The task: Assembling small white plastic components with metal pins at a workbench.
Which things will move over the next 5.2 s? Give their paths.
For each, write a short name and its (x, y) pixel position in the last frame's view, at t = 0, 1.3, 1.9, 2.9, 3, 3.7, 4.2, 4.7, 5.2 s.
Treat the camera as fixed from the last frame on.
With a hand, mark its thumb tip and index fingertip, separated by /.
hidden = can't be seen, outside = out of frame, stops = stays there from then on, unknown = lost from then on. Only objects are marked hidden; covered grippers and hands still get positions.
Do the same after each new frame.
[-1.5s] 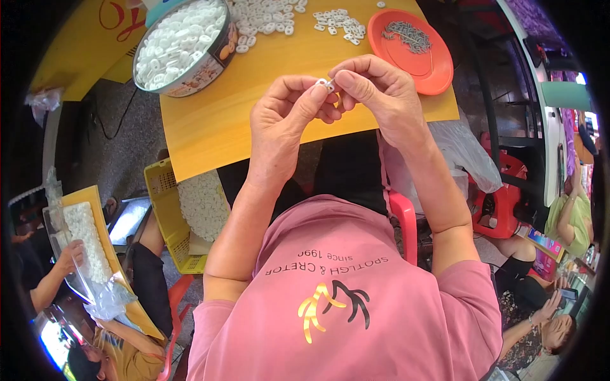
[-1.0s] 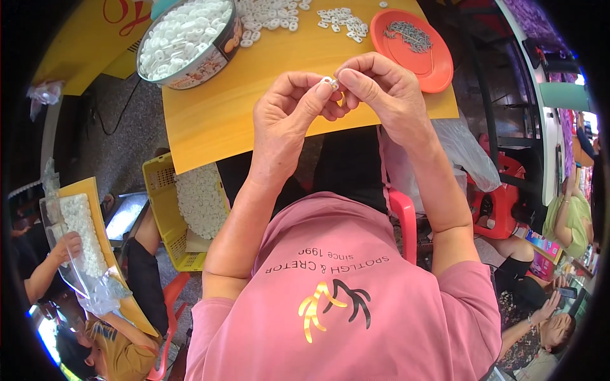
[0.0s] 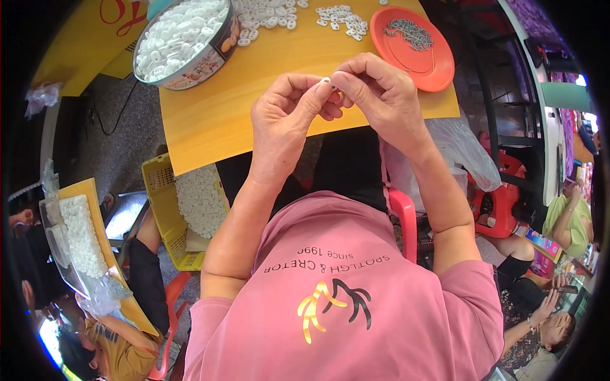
small white plastic insert: (326, 81) (310, 84) (304, 67) (288, 58) (289, 57) (293, 61) (288, 60) (296, 66) (298, 61)
metal pin: hidden (315, 85) hidden (295, 57) (296, 55) (300, 62) (295, 60) hidden hidden
white oval plastic shell: hidden hidden hidden (303, 42) (303, 42) (309, 50) (308, 54) (304, 58) (310, 66)
left hand: (326, 85)/(327, 87) (308, 85)/(311, 90) (304, 71)/(304, 74) (284, 61)/(290, 63) (285, 60)/(291, 62) (290, 62)/(294, 64) (287, 62)/(289, 61) (295, 70)/(296, 66) (300, 66)/(302, 65)
right hand: (339, 79)/(337, 77) (325, 84)/(330, 78) (318, 67)/(319, 68) (312, 37)/(306, 37) (314, 37)/(307, 38) (321, 47)/(314, 45) (321, 53)/(312, 47) (316, 57)/(306, 57) (321, 52)/(317, 45)

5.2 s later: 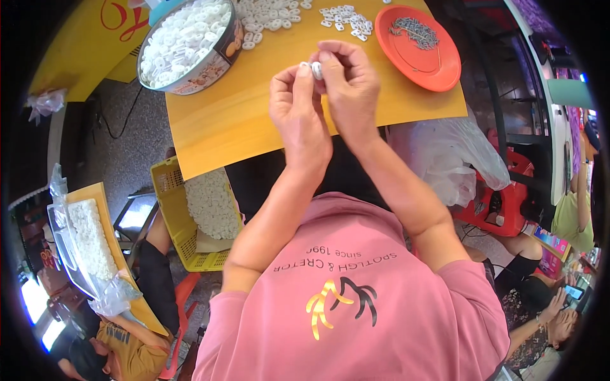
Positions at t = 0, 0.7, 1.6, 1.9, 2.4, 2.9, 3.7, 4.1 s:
small white plastic insert: (304, 66) (292, 56) (314, 67) (313, 68) (315, 72) (311, 75) hidden hidden
metal pin: hidden (297, 51) (321, 70) (320, 71) hidden hidden hidden hidden
white oval plastic shell: (316, 70) (300, 70) (326, 57) (324, 59) (319, 65) (314, 69) (225, 112) (171, 188)
left hand: (306, 71)/(308, 69) (288, 55)/(289, 56) (311, 69)/(311, 68) (312, 70)/(310, 69) (313, 73)/(313, 76) (306, 80)/(308, 75) (221, 118)/(225, 96) (171, 189)/(157, 185)
right hand: (326, 55)/(322, 49) (313, 70)/(307, 59) (336, 56)/(325, 47) (333, 60)/(324, 50) (329, 66)/(322, 57) (326, 68)/(319, 54) (293, 72)/(285, 56) (337, 21)/(334, 14)

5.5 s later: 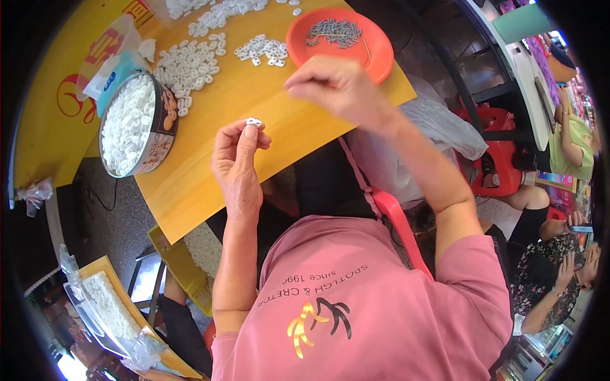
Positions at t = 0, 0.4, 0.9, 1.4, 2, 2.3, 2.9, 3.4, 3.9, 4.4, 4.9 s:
small white plastic insert: (254, 122) (256, 120) (258, 119) (252, 126) (250, 129) (252, 129) (251, 126) (241, 126) (240, 130) (186, 154) (195, 150)
metal pin: hidden hidden hidden (258, 121) (256, 126) (257, 128) (250, 126) (245, 125) (243, 127) (189, 149) (198, 146)
white oval plastic shell: (182, 111) (182, 111) (182, 111) (182, 111) (182, 111) (182, 111) (182, 111) (182, 111) (182, 111) (183, 111) (214, 112)
left hand: (249, 127)/(251, 122) (254, 124)/(256, 122) (252, 124)/(256, 122) (249, 133)/(252, 128) (249, 138)/(251, 131) (250, 137)/(253, 134) (252, 130)/(256, 131) (242, 130)/(246, 131) (241, 134)/(243, 137) (185, 156)/(190, 155) (193, 154)/(199, 153)
right hand: (298, 91)/(295, 87) (351, 72)/(349, 68) (340, 66)/(333, 59) (267, 116)/(259, 111) (262, 121)/(257, 122) (261, 120)/(258, 120) (256, 119)/(264, 118) (254, 119)/(254, 110) (247, 127)/(248, 125) (186, 112)/(186, 104) (218, 113)/(217, 107)

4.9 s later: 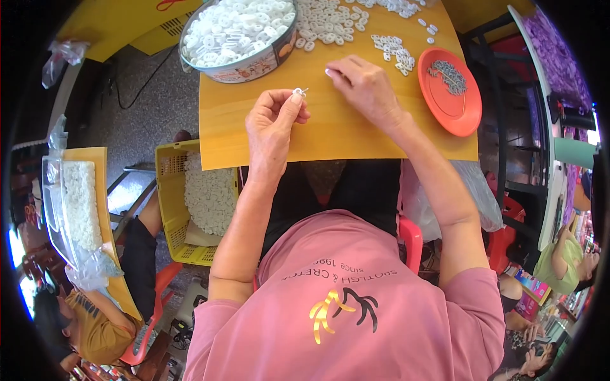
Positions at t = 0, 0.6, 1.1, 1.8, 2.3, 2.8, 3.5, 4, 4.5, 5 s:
small white plastic insert: (298, 92) (344, 90) (345, 91) (347, 95) hidden hidden hidden hidden hidden hidden
metal pin: (305, 90) (350, 93) (350, 95) hidden hidden hidden hidden hidden hidden hidden
white oval plastic shell: (329, 71) (359, 85) (358, 87) (353, 91) (341, 106) (180, 157) hidden hidden hidden hidden
white oval plastic shell: (309, 46) (309, 46) (309, 46) (309, 46) (309, 46) (309, 46) (336, 73) (347, 86) (346, 87) (332, 79)
left hand: (297, 95)/(299, 97) (343, 91)/(343, 93) (345, 92)/(344, 95) (350, 100)/(347, 99) (344, 109)/(355, 98) (189, 157)/(180, 145) (268, 127)/(260, 105) (342, 93)/(340, 84) (340, 87)/(337, 86) (330, 81)/(325, 78)
right hand: (331, 75)/(333, 69) (371, 82)/(360, 76) (368, 89)/(360, 80) (363, 94)/(356, 81) (358, 106)/(343, 72) (321, 54)/(322, 46) (337, 75)/(335, 68) (358, 88)/(350, 81) (359, 98)/(357, 90) (411, 55)/(405, 50)

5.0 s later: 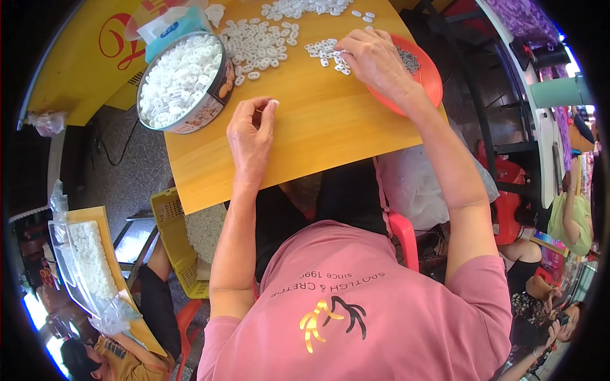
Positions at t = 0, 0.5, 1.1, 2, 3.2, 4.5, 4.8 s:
white oval plastic shell: (274, 102) (268, 94) stops
small white plastic insert: hidden hidden (309, 88) (298, 103) (313, 111) (309, 111) (315, 111)
left hand: (273, 104)/(269, 102) (266, 95)/(261, 94) (263, 95)/(263, 95) (271, 110)/(268, 99) (312, 116)/(314, 111) (306, 113)/(307, 111) (312, 115)/(313, 111)
right hand: (348, 52)/(341, 48) (322, 73)/(323, 71) (315, 87)/(311, 81) (304, 103)/(303, 98) (386, 70)/(384, 66) (387, 71)/(389, 69) (351, 91)/(342, 87)

